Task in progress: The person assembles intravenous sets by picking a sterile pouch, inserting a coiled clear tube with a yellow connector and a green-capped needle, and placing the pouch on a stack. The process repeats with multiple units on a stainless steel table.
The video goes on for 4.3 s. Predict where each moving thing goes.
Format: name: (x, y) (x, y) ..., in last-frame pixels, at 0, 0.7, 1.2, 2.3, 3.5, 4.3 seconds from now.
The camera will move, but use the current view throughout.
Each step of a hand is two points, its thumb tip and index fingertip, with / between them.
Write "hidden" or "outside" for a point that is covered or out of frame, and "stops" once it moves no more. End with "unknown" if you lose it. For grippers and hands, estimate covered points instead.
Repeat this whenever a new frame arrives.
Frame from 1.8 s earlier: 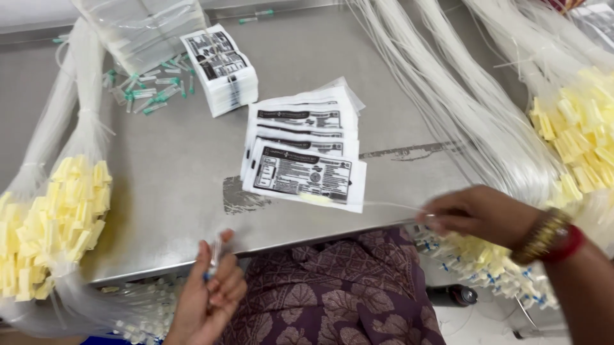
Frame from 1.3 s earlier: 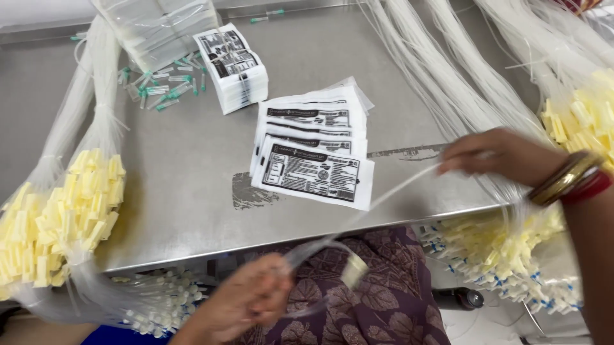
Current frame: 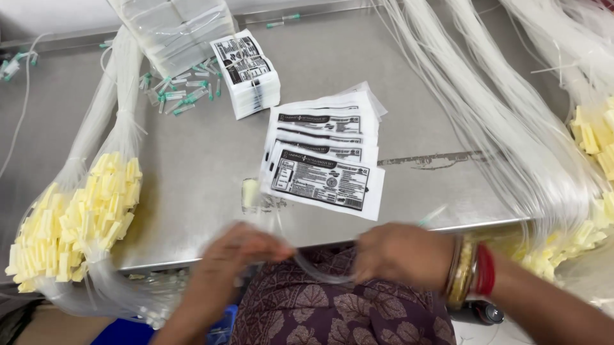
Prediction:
clear IV tube with yellow connector: (288, 247) (334, 263) (362, 270) (445, 169) (411, 190) (404, 205)
printed sterile pouch: (325, 181) (325, 181) (325, 181) (325, 181) (299, 179) (308, 204)
left hand: (255, 245)/(267, 261) (336, 286)/(336, 245) (369, 296)/(384, 304) (360, 192)/(352, 190) (354, 194)/(353, 199) (360, 200)/(359, 203)
right hand: (370, 254)/(365, 263) (349, 239)/(334, 225) (358, 271)/(330, 257) (449, 153)/(438, 148) (411, 172)/(392, 167) (394, 185)/(377, 182)

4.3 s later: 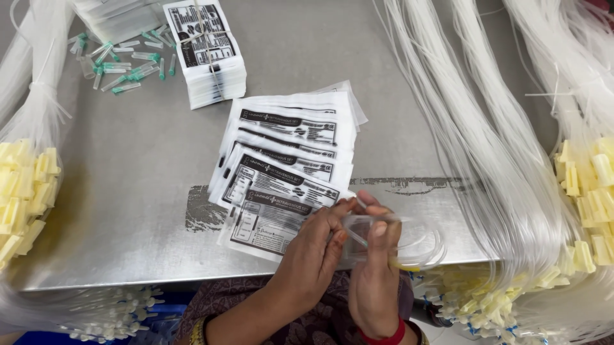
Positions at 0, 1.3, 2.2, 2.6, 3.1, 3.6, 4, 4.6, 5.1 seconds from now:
clear IV tube with yellow connector: (393, 241) (257, 306) hidden hidden hidden hidden hidden hidden hidden
printed sterile pouch: (285, 230) (249, 307) hidden hidden hidden hidden hidden hidden hidden
clear IV tube with yellow connector: hidden hidden hidden (382, 311) (296, 197) (240, 211) (245, 259) (141, 214) (304, 297)
left hand: (345, 231)/(343, 232) (315, 298)/(317, 295) (236, 316)/(239, 289) (360, 336)/(378, 276) (202, 238)/(225, 245) (166, 237)/(187, 257) (178, 305)/(196, 315) (185, 268)/(194, 269) (273, 289)/(276, 295)
right hand: (385, 219)/(366, 208) (310, 327)/(323, 313) (475, 307)/(475, 304) (390, 313)/(386, 291) (423, 295)/(425, 295) (442, 248)/(433, 246) (428, 216)/(417, 214) (380, 265)/(367, 266) (326, 254)/(315, 243)

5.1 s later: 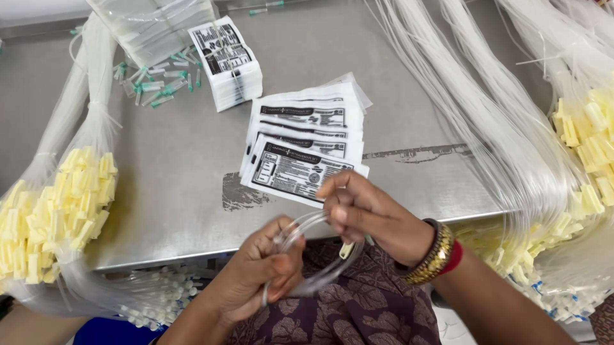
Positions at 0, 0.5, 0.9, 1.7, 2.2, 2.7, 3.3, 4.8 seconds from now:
clear IV tube with yellow connector: (319, 253) (330, 239) (372, 223) (411, 183) (392, 184) (377, 192) (354, 205) (291, 279)
printed sterile pouch: (305, 173) (305, 173) (305, 173) (305, 173) (292, 167) (284, 173) (276, 194) (255, 304)
left hand: (291, 248)/(294, 257) (339, 263)/(359, 251) (350, 265)/(357, 272) (348, 212)/(331, 204) (334, 202)/(332, 201) (338, 202)/(336, 200) (335, 203)/(333, 208) (312, 240)/(317, 249)
right hand: (334, 213)/(324, 208) (339, 215)/(325, 179) (378, 200)/(358, 202) (430, 162)/(417, 155) (399, 161)/(394, 158) (384, 173)/(368, 171) (354, 203)/(372, 165) (316, 282)/(316, 268)

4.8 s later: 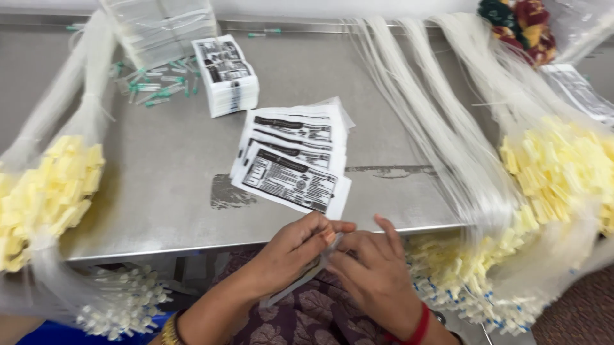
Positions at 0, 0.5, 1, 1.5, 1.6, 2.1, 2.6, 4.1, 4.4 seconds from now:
printed sterile pouch: (299, 270) (233, 301) hidden hidden hidden hidden hidden hidden hidden
clear IV tube with yellow connector: hidden hidden hidden (381, 272) (349, 285) (297, 192) (289, 200) (327, 230) (336, 233)
left hand: (329, 230)/(330, 240) (219, 294)/(224, 280) (238, 300)/(237, 292) (370, 291)/(367, 269) (338, 295)/(329, 284) (216, 218)/(234, 225) (240, 210)/(249, 237) (299, 226)/(306, 237) (339, 262)/(341, 226)
right hand: (329, 270)/(332, 256) (342, 275)/(339, 273) (460, 264)/(466, 266) (402, 286)/(393, 267) (358, 298)/(351, 273) (417, 209)/(415, 210) (424, 177)/(417, 177) (344, 205)/(338, 206) (355, 197)/(339, 190)

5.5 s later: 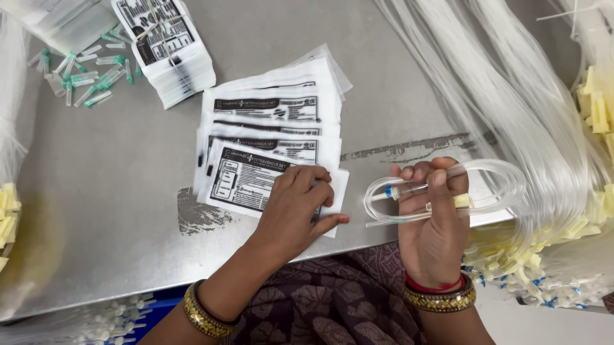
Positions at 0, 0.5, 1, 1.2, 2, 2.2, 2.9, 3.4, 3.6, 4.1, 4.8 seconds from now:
clear IV tube with yellow connector: (444, 193) (413, 187) (392, 192) (384, 200) (330, 242) (316, 251) hidden hidden hidden hidden hidden
printed sterile pouch: (273, 186) (276, 195) (268, 203) (269, 209) (277, 263) (273, 267) hidden hidden hidden hidden hidden
clear IV tube with yellow connector: hidden hidden hidden hidden hidden hidden hidden (398, 267) (382, 234) (305, 210) (294, 247)
left hand: (345, 223)/(324, 208) (328, 210)/(330, 200) (328, 213)/(330, 196) (331, 215)/(330, 212) (346, 232)/(347, 231) (334, 233)/(336, 235) (253, 307)/(254, 285) (364, 290)/(364, 240) (334, 304)/(347, 261) (245, 257)/(261, 259) (288, 296)/(286, 306)
right hand: (440, 175)/(436, 166) (408, 166)/(406, 160) (382, 170)/(383, 165) (380, 181)/(372, 179) (364, 233)/(365, 192) (357, 263)/(374, 221) (463, 258)/(452, 248) (409, 275)/(401, 244) (390, 246)/(386, 223) (387, 284)/(391, 288) (355, 226)/(351, 223)

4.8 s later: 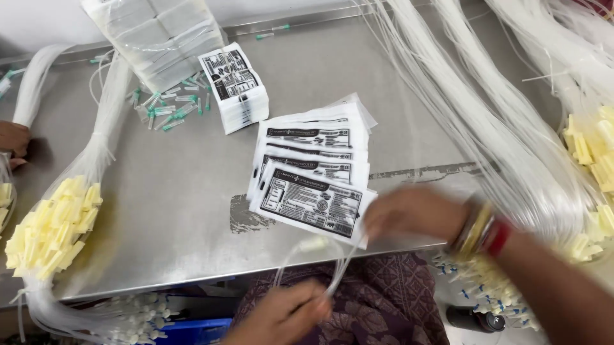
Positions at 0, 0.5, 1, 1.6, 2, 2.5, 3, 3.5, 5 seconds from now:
clear IV tube with yellow connector: (317, 257) (314, 281) (323, 268) (327, 274) (346, 295) (419, 204) (427, 196) (406, 199) (333, 242)
printed sterile pouch: (316, 204) (316, 204) (316, 204) (316, 204) (316, 204) (316, 204) (316, 204) (298, 196) (288, 238)
left hand: (309, 304)/(306, 316) (301, 334)/outside (306, 267)/(313, 295) (344, 303)/(357, 274) (345, 339)/(359, 337) (354, 221)/(345, 205) (347, 220)/(345, 210) (340, 215)/(342, 209) (341, 238)/(343, 243)
right hand: (373, 238)/(369, 238) (384, 226)/(379, 229) (344, 253)/(341, 255) (333, 247)/(321, 230) (358, 299)/(311, 271) (418, 185)/(410, 185) (428, 177)/(421, 176) (395, 185)/(391, 182) (367, 261)/(380, 245)

